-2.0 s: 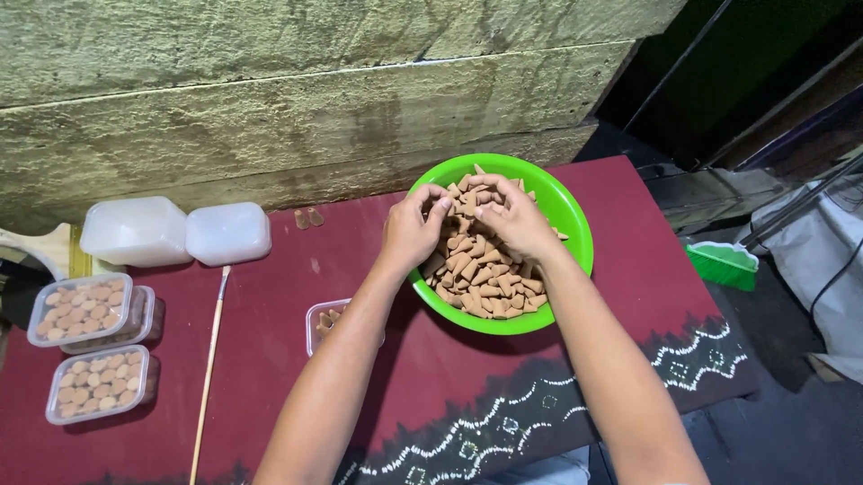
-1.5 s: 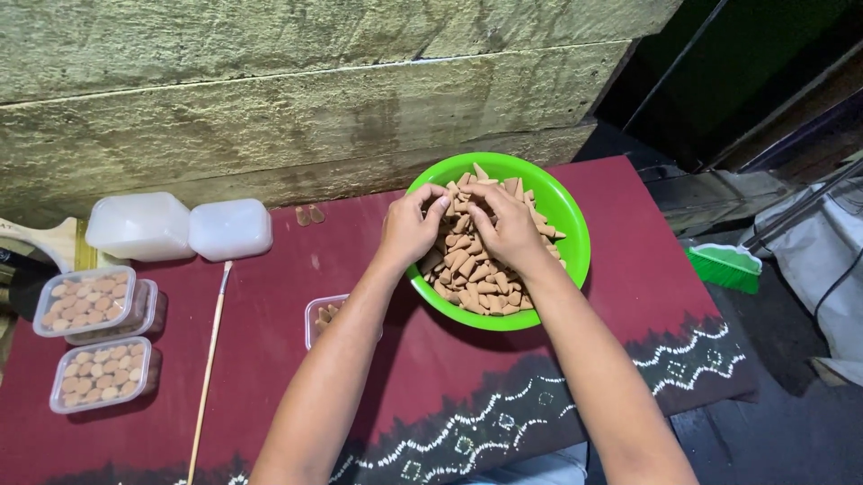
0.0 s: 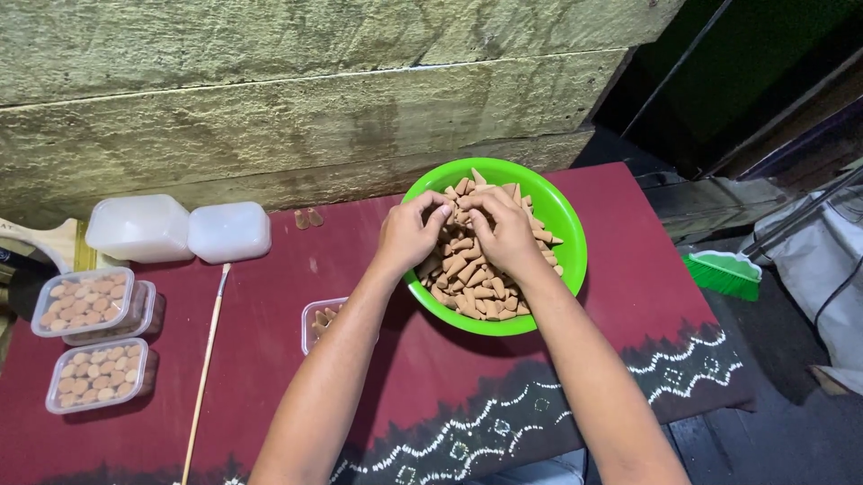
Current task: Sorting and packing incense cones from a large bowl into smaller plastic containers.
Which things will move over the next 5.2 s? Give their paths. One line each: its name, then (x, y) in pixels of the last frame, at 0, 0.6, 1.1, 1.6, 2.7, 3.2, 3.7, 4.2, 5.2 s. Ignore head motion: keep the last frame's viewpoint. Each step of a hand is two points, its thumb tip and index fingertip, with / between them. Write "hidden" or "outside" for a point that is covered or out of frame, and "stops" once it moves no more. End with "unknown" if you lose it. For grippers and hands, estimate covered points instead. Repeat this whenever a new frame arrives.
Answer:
tan incense cone: (449, 205) (448, 205) (447, 205) (448, 206) (451, 214) (442, 198) (305, 262) (308, 270) (315, 286)
tan incense cone: (461, 203) (459, 212) (457, 215) (457, 216) (471, 202) (493, 196) (546, 204) (393, 295) hidden
left hand: (447, 209)/(453, 205) (449, 208)/(453, 204) (447, 208)/(453, 204) (447, 209)/(453, 205) (452, 215)/(450, 203) (441, 208)/(442, 196) (305, 270)/(303, 253) (305, 271)/(307, 259) (312, 290)/(324, 282)
right hand: (472, 210)/(459, 202) (462, 216)/(455, 191) (460, 219)/(447, 196) (461, 219)/(448, 195) (477, 208)/(474, 196) (501, 196)/(497, 182) (549, 209)/(542, 195) (401, 295)/(390, 289) (361, 314)/(363, 305)

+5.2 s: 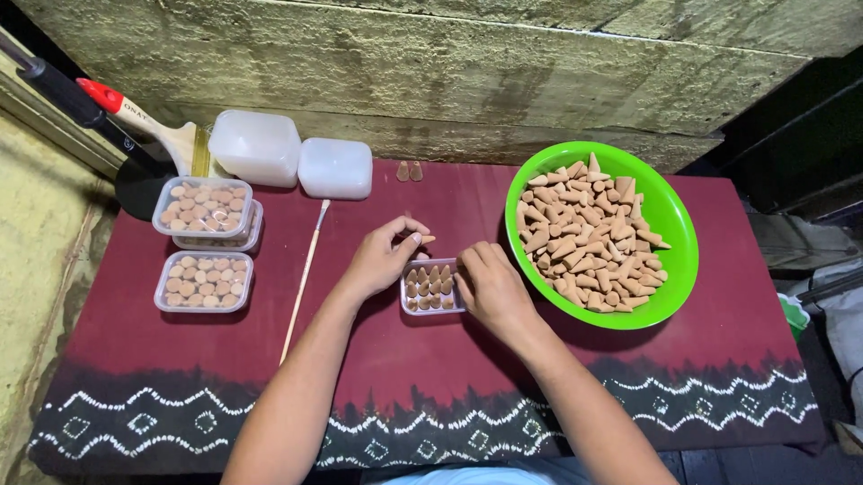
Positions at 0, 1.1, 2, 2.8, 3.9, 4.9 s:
tan incense cone: (425, 238) (422, 236) (421, 230) (424, 233) (455, 253) hidden
left hand: (422, 243)/(433, 236) (416, 235)/(427, 228) (414, 236)/(415, 226) (418, 235)/(418, 227) (449, 255)/(452, 243) (411, 256)/(415, 249)
right hand: (457, 276)/(462, 267) (454, 282)/(463, 274) (457, 277)/(463, 275) (456, 276)/(464, 273) (457, 262)/(451, 234) (442, 293)/(442, 282)

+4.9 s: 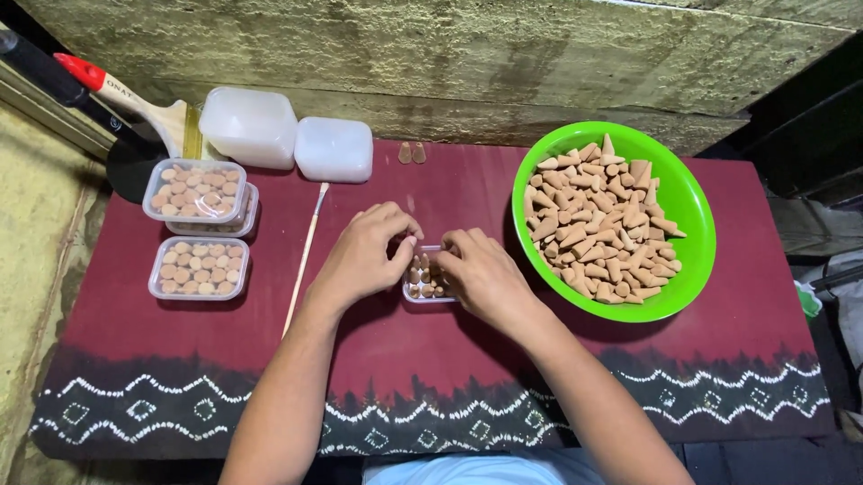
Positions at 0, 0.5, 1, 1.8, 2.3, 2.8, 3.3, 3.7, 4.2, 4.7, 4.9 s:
left hand: (413, 243)/(417, 236) (412, 241)/(413, 237) (412, 240)/(414, 238) (411, 243)/(414, 241) (412, 282)/(411, 289) (412, 286)/(413, 291) (413, 285)/(413, 290) (414, 287)/(414, 291) (430, 278)/(427, 272) stops
right hand: (445, 281)/(445, 269) (434, 269)/(443, 267) (435, 270)/(442, 268) (436, 264)/(438, 251) (468, 270)/(461, 256) (466, 280)/(457, 273) (470, 281)/(464, 273) (468, 284)/(458, 272) (469, 285)/(462, 272) (470, 276)/(462, 265) (481, 268)/(472, 259)

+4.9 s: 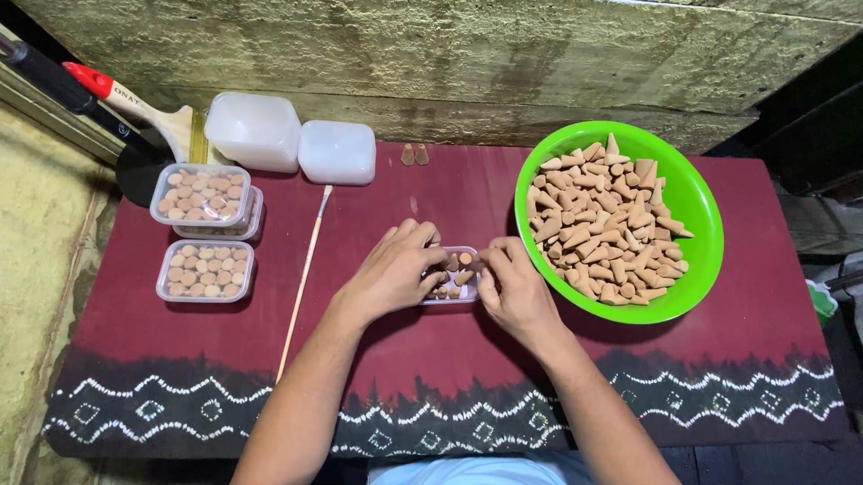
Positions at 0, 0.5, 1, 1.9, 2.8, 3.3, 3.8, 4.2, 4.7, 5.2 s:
tan incense cone: (462, 278) (462, 278) (461, 278) hidden (489, 272) (504, 259) (480, 272) (474, 271) (466, 272) (466, 272)
left hand: (436, 281)/(435, 271) (434, 280)/(432, 273) (434, 279)/(429, 272) (435, 276)/(430, 270) (437, 270)/(431, 259) (434, 249)/(427, 252) (425, 239)/(423, 240) stops
right hand: (485, 269)/(476, 260) (471, 276)/(476, 273) (469, 276)/(473, 274) (471, 270)/(466, 276) (500, 278)/(480, 270) (508, 259)/(495, 244) (479, 278)/(475, 262) (473, 277)/(473, 265) stops

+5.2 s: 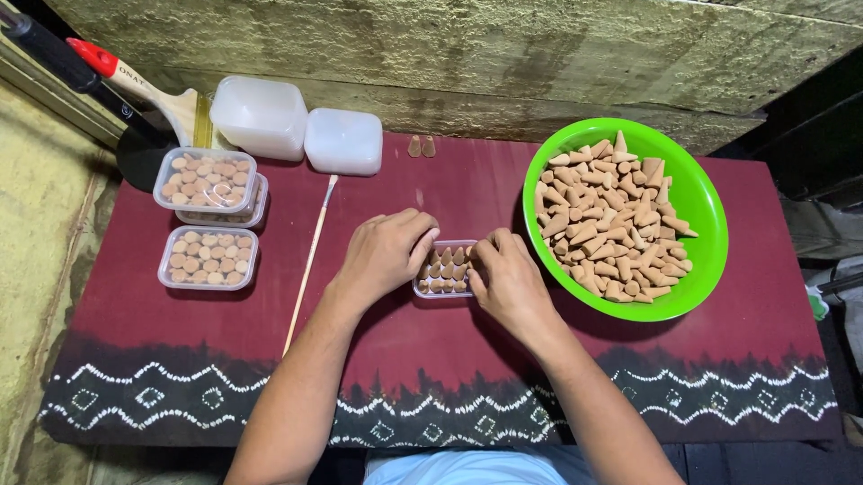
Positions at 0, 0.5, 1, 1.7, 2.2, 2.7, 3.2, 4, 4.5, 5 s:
left hand: (434, 235)/(429, 235) (435, 235)/(428, 236) (435, 236)/(426, 237) (408, 211)/(410, 213) (403, 214)/(418, 209) (519, 251)/(528, 245) (656, 283)/(659, 251) (594, 192)/(601, 166) (602, 210)/(626, 193) (619, 210)/(619, 196)
right hand: (471, 275)/(476, 262) (472, 273)/(478, 265) (471, 275)/(477, 265) (536, 254)/(534, 240) (623, 214)/(621, 190) (685, 211)/(682, 197) (722, 204)/(691, 198) (656, 239)/(656, 218) (672, 236)/(671, 224) (682, 231)/(679, 222)

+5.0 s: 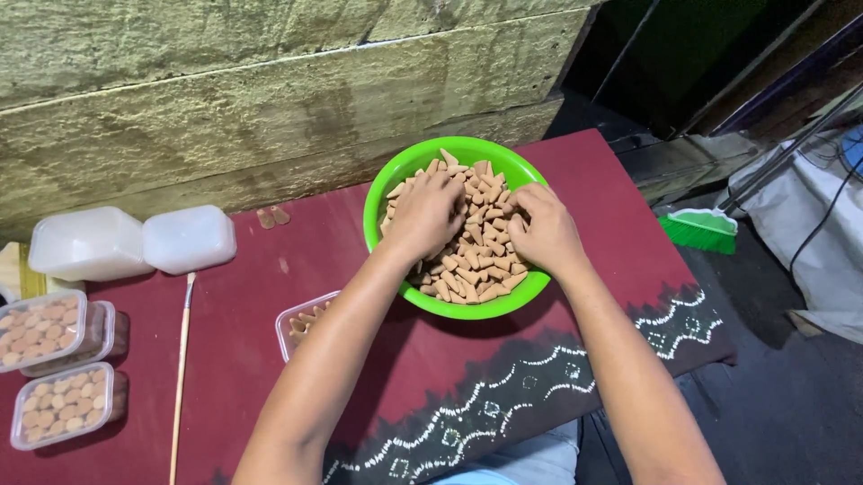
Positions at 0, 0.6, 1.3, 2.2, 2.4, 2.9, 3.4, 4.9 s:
tan incense cone: hidden (410, 170) (401, 183) (417, 196) (420, 196) stops
left hand: (461, 218)/(456, 206) (408, 173)/(404, 157) (404, 196)/(393, 179) (406, 185)/(415, 186) (412, 188)/(423, 173) (420, 193)/(424, 179) (425, 198)/(431, 184) (418, 197)/(423, 180)
right hand: (516, 219)/(509, 212) (501, 216)/(497, 185) (455, 222)/(454, 218) (446, 206)/(441, 194) (453, 202)/(447, 187) (453, 200)/(445, 172) (444, 199)/(436, 177) (442, 194)/(437, 184)

